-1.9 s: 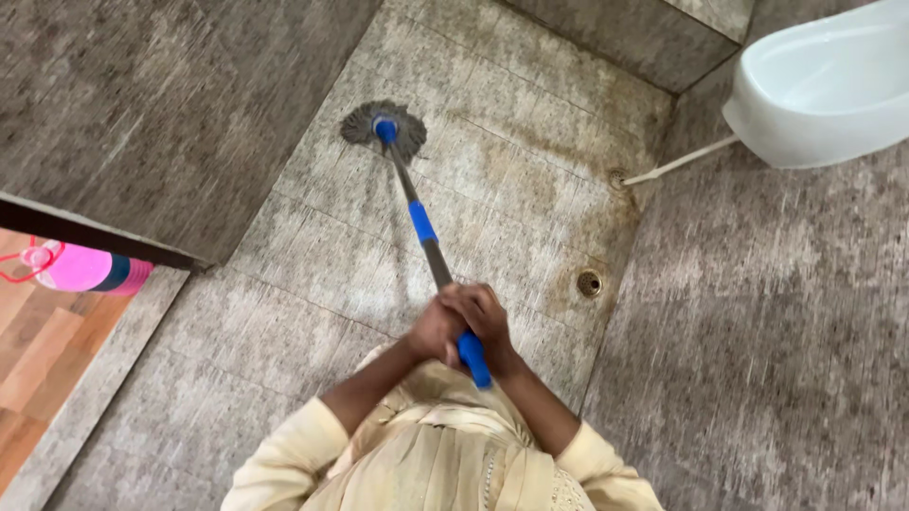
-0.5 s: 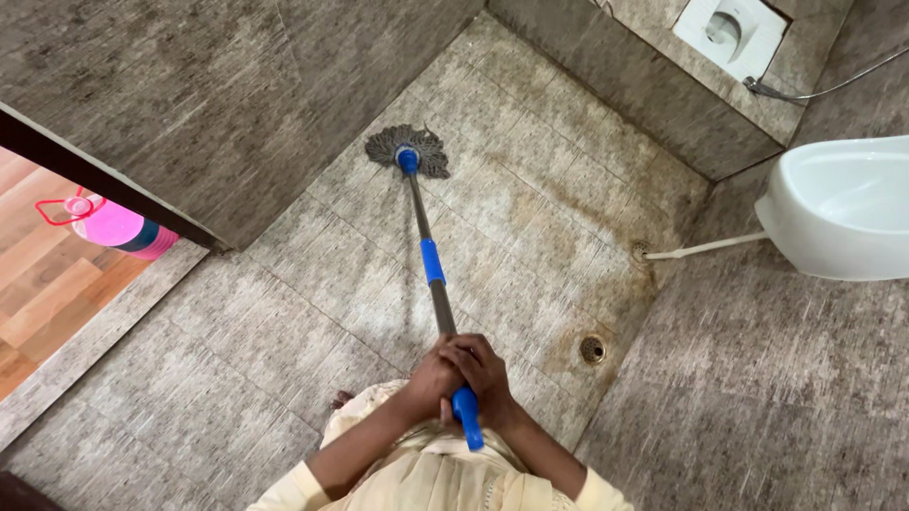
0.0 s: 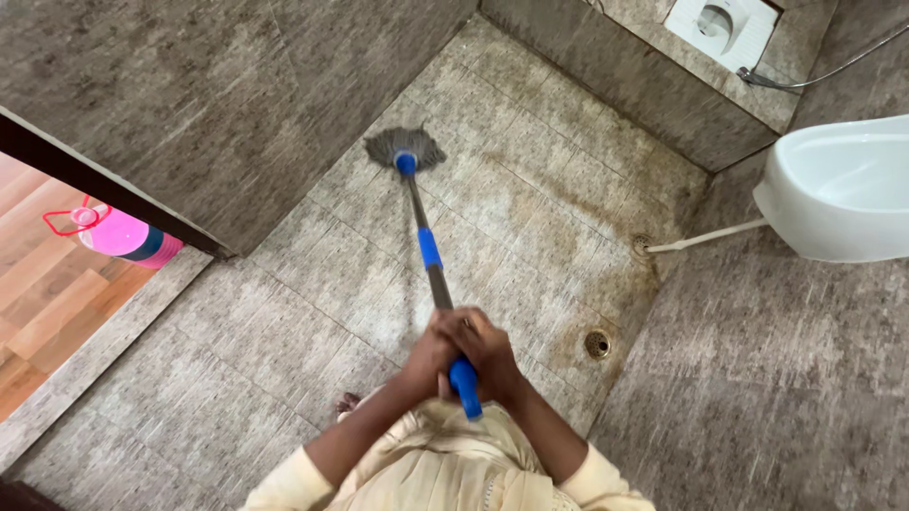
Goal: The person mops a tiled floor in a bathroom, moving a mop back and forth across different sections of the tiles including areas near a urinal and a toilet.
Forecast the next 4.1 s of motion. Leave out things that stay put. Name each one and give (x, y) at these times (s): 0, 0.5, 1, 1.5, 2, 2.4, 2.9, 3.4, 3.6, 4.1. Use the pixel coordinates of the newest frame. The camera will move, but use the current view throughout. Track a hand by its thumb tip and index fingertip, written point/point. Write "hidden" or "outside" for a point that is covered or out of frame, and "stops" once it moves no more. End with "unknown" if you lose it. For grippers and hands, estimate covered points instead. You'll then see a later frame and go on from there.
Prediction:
mop with blue handle and gray head: (429, 248) (429, 226) (434, 251) (425, 274) (427, 243) (429, 247) (440, 256) (429, 226) (440, 264) (440, 218)
left hand: (465, 359)/(470, 353) (456, 331)/(454, 327) (478, 365)/(476, 364) (467, 405)/(467, 401) (467, 346)/(471, 340) (459, 359)/(461, 353) (488, 386)/(496, 364) (455, 325)/(460, 312) (466, 396)/(475, 377) (458, 309)/(467, 296)
right hand: (443, 373)/(440, 322) (435, 330)/(437, 292) (447, 349)/(453, 322) (448, 390)/(452, 360) (438, 342)/(438, 304) (435, 358)/(437, 321) (465, 378)/(466, 337) (430, 329)/(417, 300) (451, 395)/(435, 354) (437, 311)/(434, 278)

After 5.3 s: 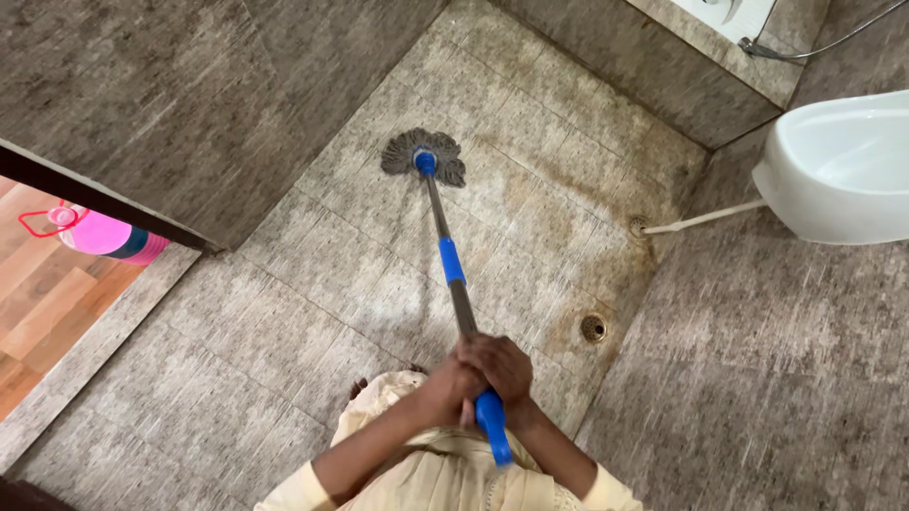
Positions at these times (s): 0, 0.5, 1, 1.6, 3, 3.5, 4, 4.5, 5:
mop with blue handle and gray head: (452, 261) (453, 247) (447, 215) (455, 255) (379, 325) (343, 355) (339, 359) (318, 416) (304, 381)
left hand: (475, 401)/(481, 392) (485, 362)/(489, 359) (463, 316)/(463, 314) (466, 377)/(472, 359) (382, 458)/(397, 435) (350, 486)/(358, 473) (350, 487)/(354, 477) outside (320, 510)/(326, 495)
right hand: (459, 392)/(463, 356) (462, 341)/(454, 319) (440, 315)/(443, 283) (452, 350)/(457, 316) (340, 464)/(347, 417) (303, 497)/(319, 454) (302, 501)/(318, 457) outside outside/(275, 494)

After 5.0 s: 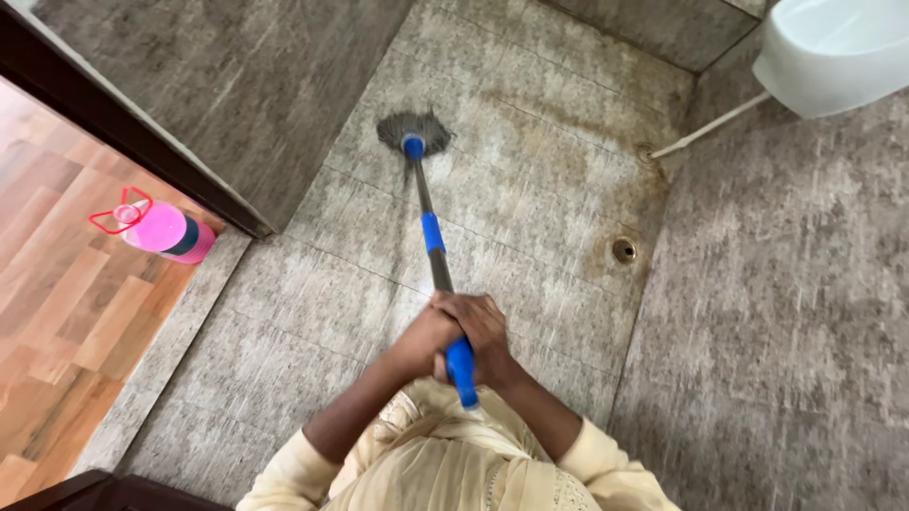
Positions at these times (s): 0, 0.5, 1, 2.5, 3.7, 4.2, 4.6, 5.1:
mop with blue handle and gray head: (432, 233) (425, 213) (438, 247) (424, 267) (402, 105) (413, 83) (417, 67) (417, 54)
left hand: (460, 357)/(461, 345) (460, 312)/(463, 303) (490, 331)/(492, 317) (499, 345)/(482, 344) (433, 185)/(431, 170) (441, 161)/(442, 153) (441, 154)/(440, 151) (432, 134)/(435, 119)
right hand: (437, 354)/(443, 306) (441, 309)/(443, 274) (469, 382)/(475, 388) (482, 408)/(488, 402) (414, 192)/(415, 189) (420, 162)/(421, 160) (417, 138)/(417, 131) (409, 125)/(405, 119)

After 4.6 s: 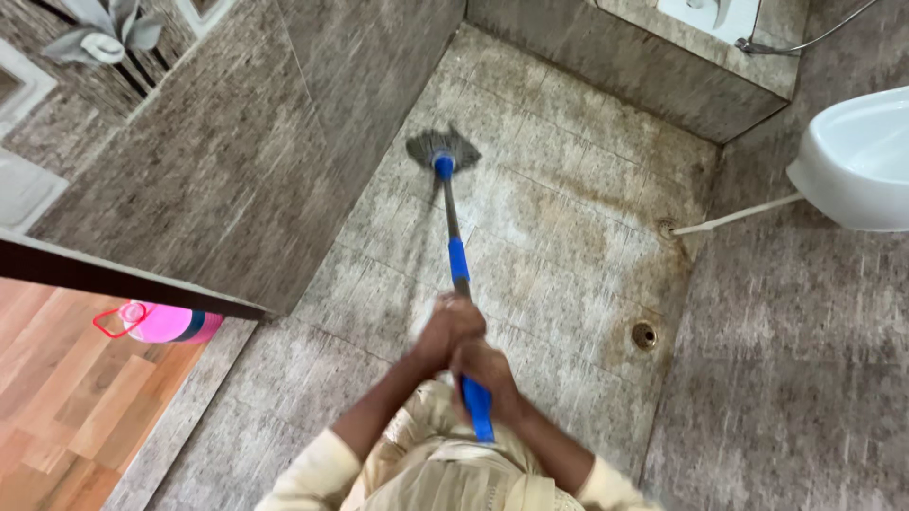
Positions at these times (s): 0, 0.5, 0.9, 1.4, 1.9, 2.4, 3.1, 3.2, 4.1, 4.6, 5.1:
mop with blue handle and gray head: (457, 260) (455, 231) (470, 298) (453, 297) (468, 353) (484, 346) (554, 261) (568, 271) (613, 276) (637, 270) (695, 284)
left hand: (478, 338)/(477, 335) (467, 307)/(471, 289) (481, 401)/(478, 386) (458, 368)/(459, 356) (474, 433)/(468, 435) (482, 420)/(476, 418) (534, 327)/(534, 320) (548, 348)/(543, 337) (588, 340)/(589, 327) (604, 314)/(602, 316) (646, 363)/(651, 352)
right hand: (459, 368)/(459, 366) (445, 322)/(442, 319) (440, 418)/(449, 416) (408, 391)/(408, 387) (407, 467)/(409, 467) (423, 444)/(425, 447) (499, 326)/(496, 325) (505, 332)/(507, 333) (538, 329)/(541, 330) (576, 309)/(579, 294) (646, 330)/(655, 323)

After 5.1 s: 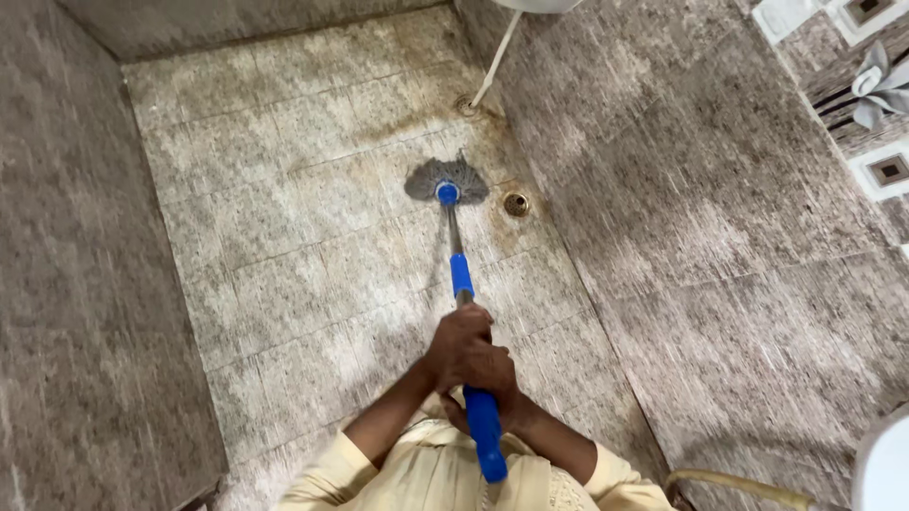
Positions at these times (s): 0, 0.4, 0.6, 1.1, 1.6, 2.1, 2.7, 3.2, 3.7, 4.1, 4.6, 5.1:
mop with blue handle and gray head: (462, 275) (464, 216) (465, 221) (471, 225) (501, 264) (486, 230) (500, 233) (510, 292) (524, 255) (496, 269) (497, 379) (520, 483)
left hand: (493, 361)/(488, 346) (478, 277)/(477, 265) (487, 282)/(492, 272) (495, 297)/(489, 296) (517, 347)/(516, 337) (492, 301)/(489, 300) (509, 307)/(497, 298) (531, 372)/(521, 369) (547, 328)/(531, 327) (510, 341)/(503, 337) (533, 451)/(526, 439) outside
right hand: (449, 394)/(448, 388) (452, 299)/(450, 298) (457, 305)/(452, 303) (460, 316)/(460, 313) (486, 370)/(487, 365) (476, 332)/(474, 327) (499, 365)/(498, 363) (507, 406)/(507, 404) (536, 349)/(536, 350) (497, 360)/(494, 360) (521, 499)/(522, 500) outside

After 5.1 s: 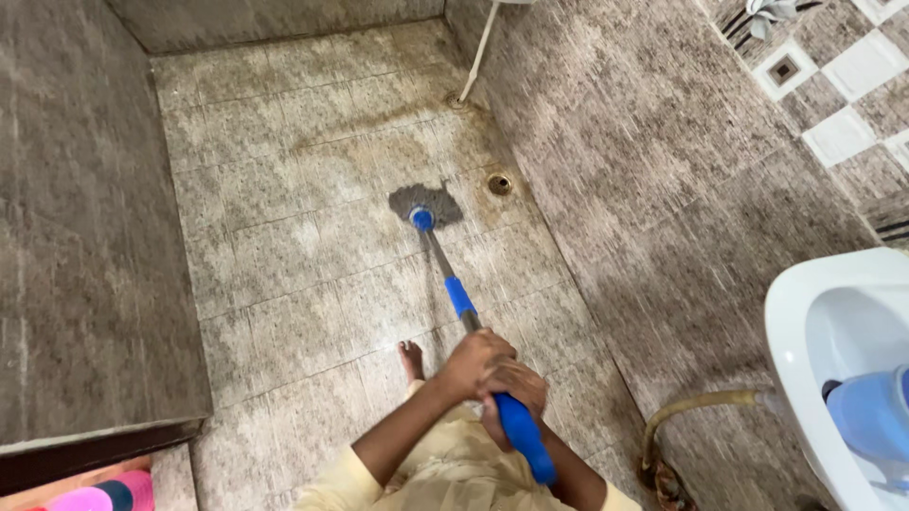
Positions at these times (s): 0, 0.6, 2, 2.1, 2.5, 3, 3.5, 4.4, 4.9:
mop with blue handle and gray head: (460, 297) (455, 310) (446, 287) (451, 304) (455, 320) (440, 342) (413, 302) (427, 374) (399, 323)
left hand: (512, 385)/(504, 370) (492, 372)/(483, 371) (495, 348)/(486, 345) (513, 359)/(504, 369) (520, 380)/(515, 382) (499, 400)/(493, 409) (456, 357)/(447, 358) (488, 429)/(479, 442) (445, 363)/(439, 368)
right hand: (488, 391)/(489, 392) (468, 408)/(465, 407) (472, 371)/(470, 371) (482, 401)/(484, 401) (491, 434)/(495, 430) (483, 450)/(487, 450) (433, 397)/(427, 397) (466, 505)/(465, 504) (420, 421)/(413, 421)

